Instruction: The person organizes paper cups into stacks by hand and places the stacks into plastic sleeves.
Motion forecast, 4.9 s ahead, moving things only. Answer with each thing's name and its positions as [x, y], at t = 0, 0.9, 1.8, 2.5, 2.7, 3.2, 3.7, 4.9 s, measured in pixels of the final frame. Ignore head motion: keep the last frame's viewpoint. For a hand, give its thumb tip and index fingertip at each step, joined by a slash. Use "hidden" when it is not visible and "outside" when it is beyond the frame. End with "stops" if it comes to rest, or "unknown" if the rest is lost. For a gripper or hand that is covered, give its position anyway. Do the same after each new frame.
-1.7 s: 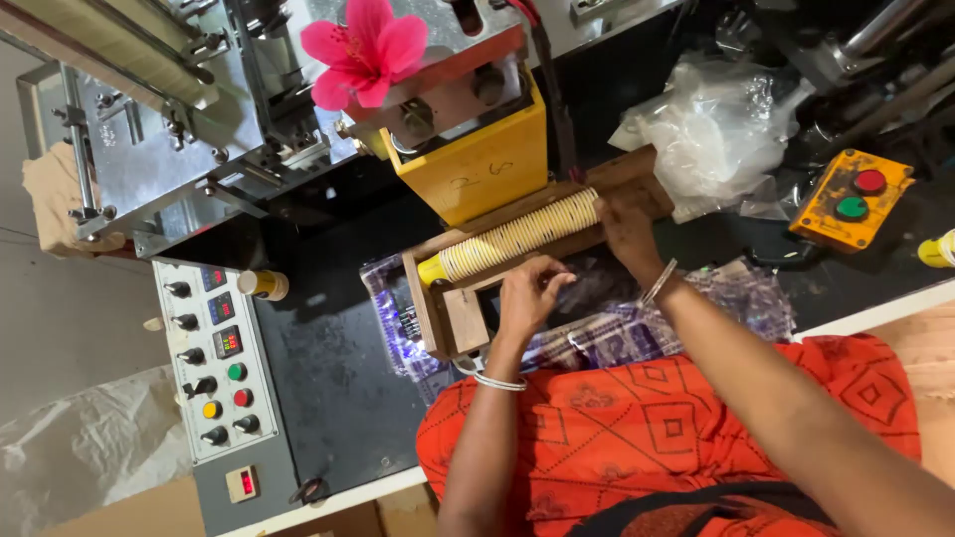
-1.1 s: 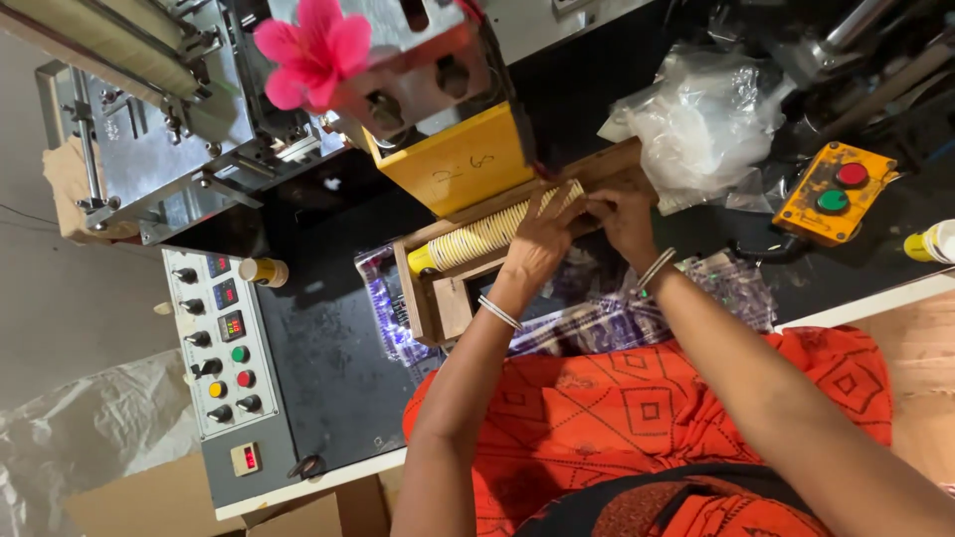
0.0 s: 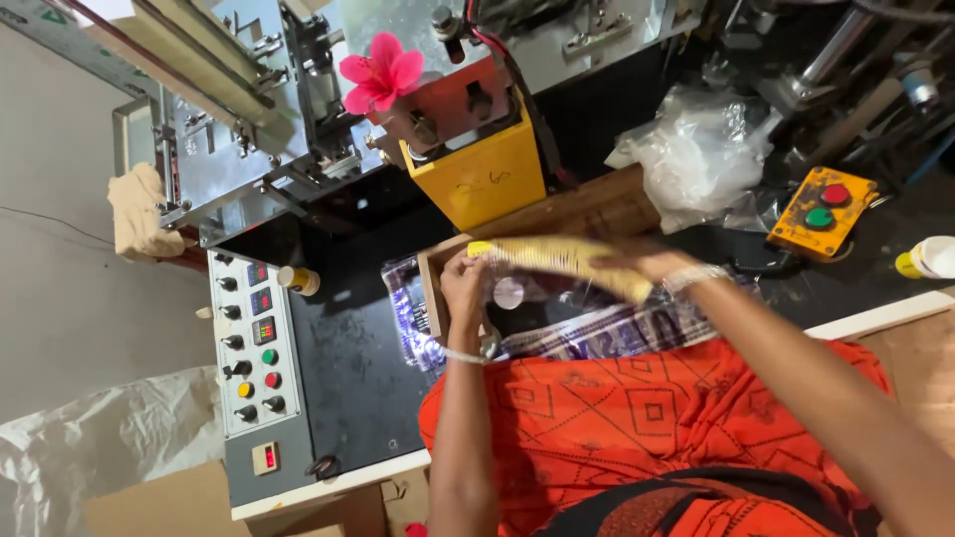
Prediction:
long stack of yellow paper cups: [564, 258] [670, 467] [676, 454] outside outside [765, 514] outside outside
purple-printed clear plastic sleeve: [504, 291] [575, 318] [663, 413] [706, 499] outside [720, 428] [801, 515] outside
left hand: [486, 256]/[484, 260] [571, 291]/[575, 283] outside [679, 486]/[668, 461] outside [657, 386]/[684, 346] outside [677, 312]/[701, 364]
right hand: [590, 262]/[601, 261] [638, 369]/[608, 349] [727, 513]/[738, 522] [806, 536]/[787, 527] outside [812, 401]/[776, 384] [858, 411]/[832, 409] [848, 301]/[838, 313]

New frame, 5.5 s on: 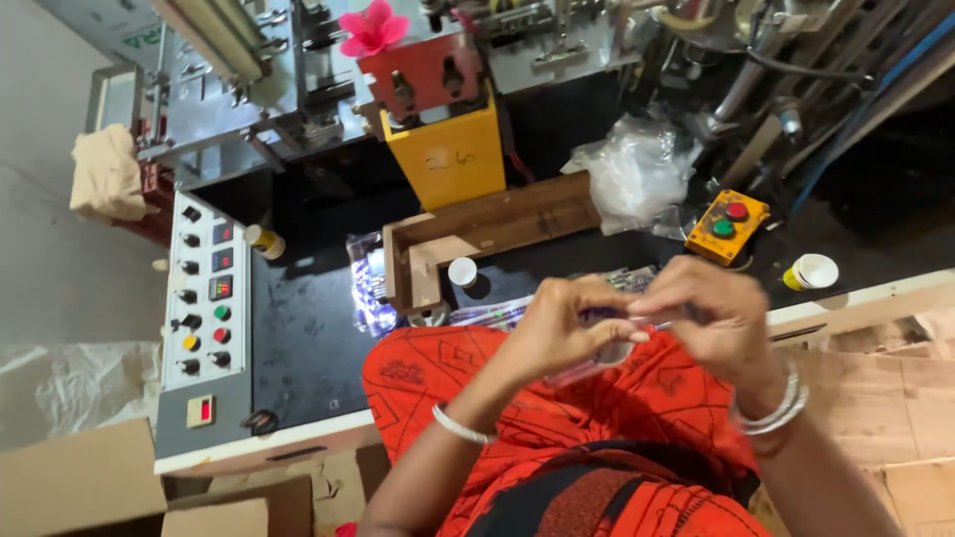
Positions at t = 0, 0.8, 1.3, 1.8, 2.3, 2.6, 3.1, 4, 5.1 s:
long stack of yellow paper cups: [604, 346] [611, 351] [604, 346] [582, 393] [582, 382] [602, 335] [383, 365] [358, 328] [358, 332]
purple-printed clear plastic sleeve: [600, 343] [609, 345] [601, 343] [582, 384] [581, 370] [601, 330] [379, 359] [358, 328] [358, 332]
yellow paper cup: [463, 273] [463, 273] [463, 273] [463, 273] [463, 273] [463, 273] [478, 276] [405, 213] [405, 213]
left hand: [640, 339]/[646, 312] [618, 345]/[617, 339] [595, 329]/[592, 327] [586, 335]/[584, 321] [545, 334]/[547, 330] [585, 429]/[573, 368] [420, 398]/[418, 380] [367, 365]/[339, 355] [310, 272]/[346, 282]
right hand: [652, 310]/[643, 305] [660, 315]/[636, 302] [569, 395]/[579, 310] [604, 343]/[606, 336] [609, 363]/[613, 367] [645, 258]/[631, 270] [500, 318]/[492, 298] [448, 267]/[450, 263] unknown

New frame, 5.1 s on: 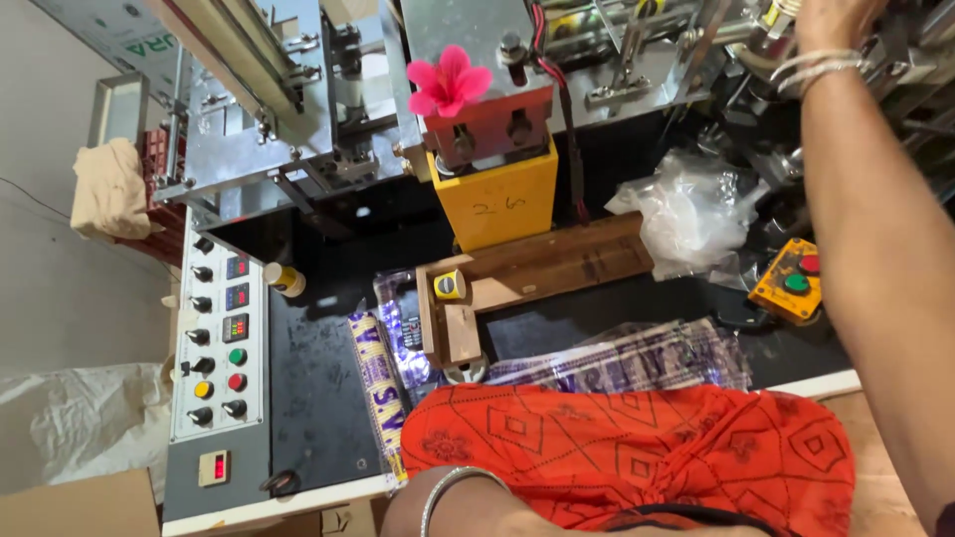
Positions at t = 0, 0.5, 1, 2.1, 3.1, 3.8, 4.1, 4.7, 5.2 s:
short stack of yellow paper cups: hidden hidden [691, 87] [471, 289] stops
yellow paper cup: hidden hidden hidden [547, 369] [653, 476] [673, 482] [682, 481] stops

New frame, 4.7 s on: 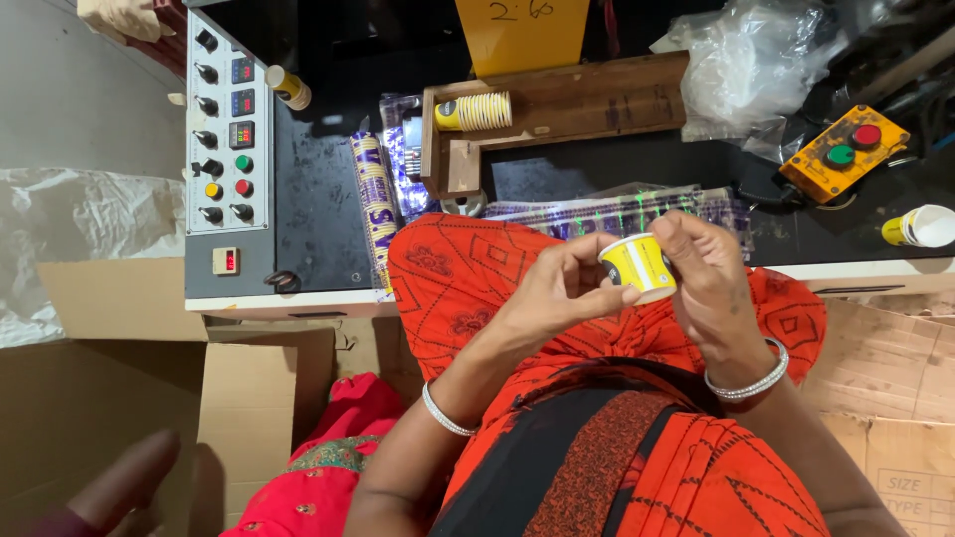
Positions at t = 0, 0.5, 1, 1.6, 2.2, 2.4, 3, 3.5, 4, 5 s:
yellow paper cup: [639, 268] [639, 269] [620, 251] [598, 198] [562, 154] [552, 117] [513, 119] hidden hidden hidden
crumpled clear plastic bag: [746, 70] [746, 70] [746, 70] [746, 70] [746, 70] [746, 70] [746, 70] [746, 70] [750, 46] [733, 61]
left hand: [634, 293]/[636, 268] [627, 285]/[621, 275] [606, 241]/[611, 247] [591, 221]/[596, 207] [510, 156]/[513, 160] [503, 164]/[505, 168] [500, 155]/[504, 160] [498, 157]/[500, 162] [497, 152]/[498, 157] [505, 149]/[506, 157]
right hand: [667, 224]/[655, 248] [656, 223]/[648, 252] [631, 262]/[621, 215] [630, 179]/[587, 181] [576, 147]/[576, 154] [554, 122]/[561, 119] [511, 114]/[512, 115] [510, 121]/[523, 104] [739, 75]/[822, 68] [714, 106]/[774, 63]

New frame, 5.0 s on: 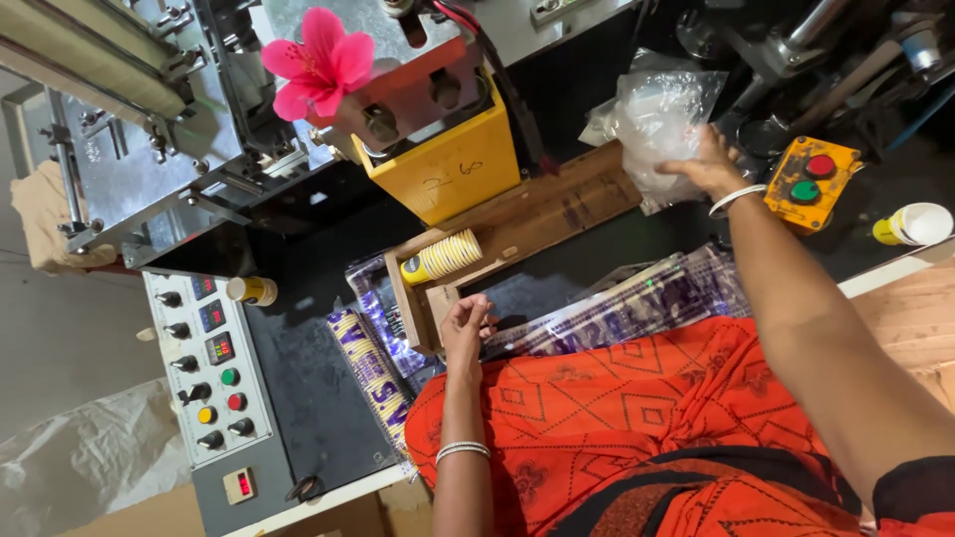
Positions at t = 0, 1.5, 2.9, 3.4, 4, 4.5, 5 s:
crumpled clear plastic bag: [664, 131] [655, 142] [648, 177] stops
left hand: [482, 297]/[485, 300] [496, 302]/[496, 300] [614, 377]/[604, 367] [604, 412]/[597, 401] [609, 419]/[601, 419] [592, 414]/[592, 408] [598, 440]/[605, 441]
right hand: [662, 173]/[703, 119] [671, 194]/[705, 144] [639, 407]/[638, 375] [612, 403]/[631, 410] [620, 415]/[614, 403] [656, 355]/[656, 349] [625, 420]/[582, 388]

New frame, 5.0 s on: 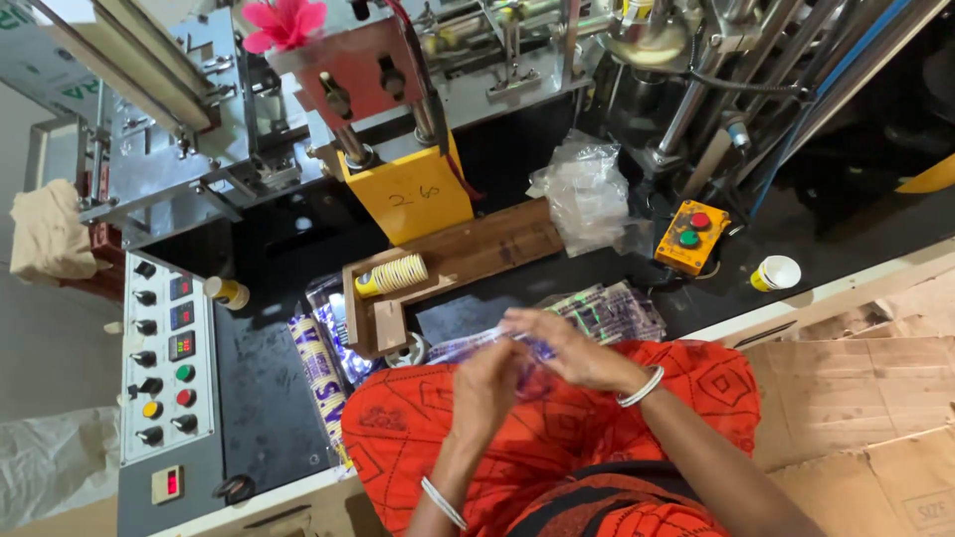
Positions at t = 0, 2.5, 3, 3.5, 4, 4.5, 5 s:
short stack of yellow paper cups: [391, 276] [391, 276] [391, 276] [396, 264] [410, 281] [459, 336] [490, 361]
purple-printed clear plastic sleeve: [530, 365] [530, 371] [543, 338] [625, 399] stops
left hand: [517, 356]/[521, 355] [615, 455]/[619, 440] [558, 464]/[565, 450] [499, 314]/[515, 305] [399, 354]/[411, 360] [474, 348]/[466, 319] [530, 390]/[507, 336]
right hand: [544, 357]/[509, 319] [556, 375]/[555, 369] [557, 330]/[560, 294] [449, 288]/[429, 256] [432, 309]/[432, 277] [497, 374]/[498, 334] [552, 376]/[548, 299]

